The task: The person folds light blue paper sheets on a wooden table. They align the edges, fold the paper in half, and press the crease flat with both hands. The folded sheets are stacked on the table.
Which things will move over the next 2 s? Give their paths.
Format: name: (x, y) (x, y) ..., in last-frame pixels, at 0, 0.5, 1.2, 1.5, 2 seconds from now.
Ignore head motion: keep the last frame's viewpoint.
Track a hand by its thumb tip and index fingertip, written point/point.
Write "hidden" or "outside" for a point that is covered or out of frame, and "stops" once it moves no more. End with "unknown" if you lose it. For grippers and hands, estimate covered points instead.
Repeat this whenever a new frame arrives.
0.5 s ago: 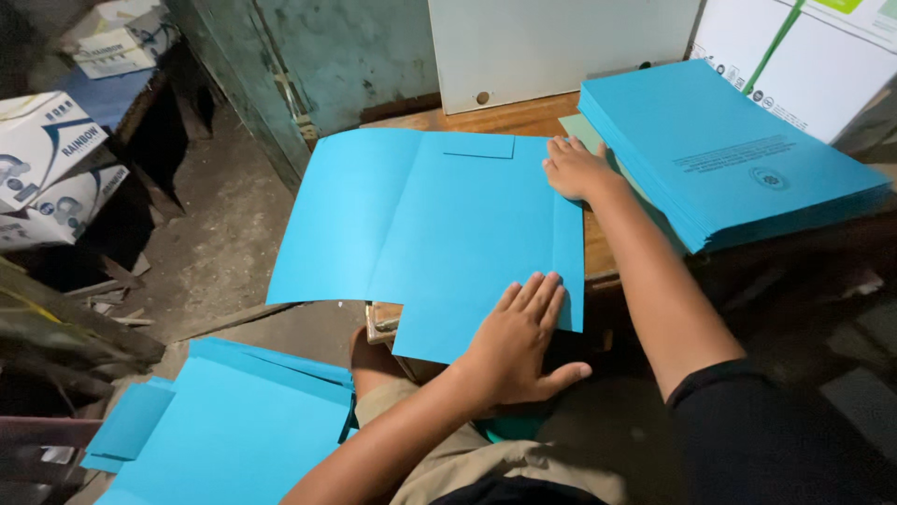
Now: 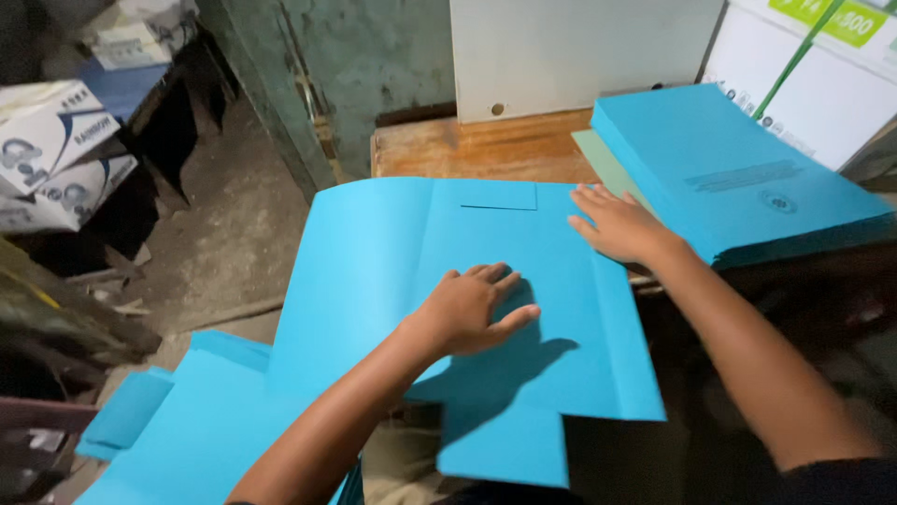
light blue paper folder sheet: (455, 302) (458, 336) (458, 333) (456, 332) (454, 327)
left hand: (532, 308)/(517, 278) (524, 283)/(512, 247) (518, 245)/(500, 208) (500, 244)/(479, 204) (502, 237)/(474, 206)
right hand: (573, 219)/(573, 199) (584, 244)/(576, 218) (529, 225)/(517, 204) (491, 224)/(505, 202) (497, 220)/(524, 197)

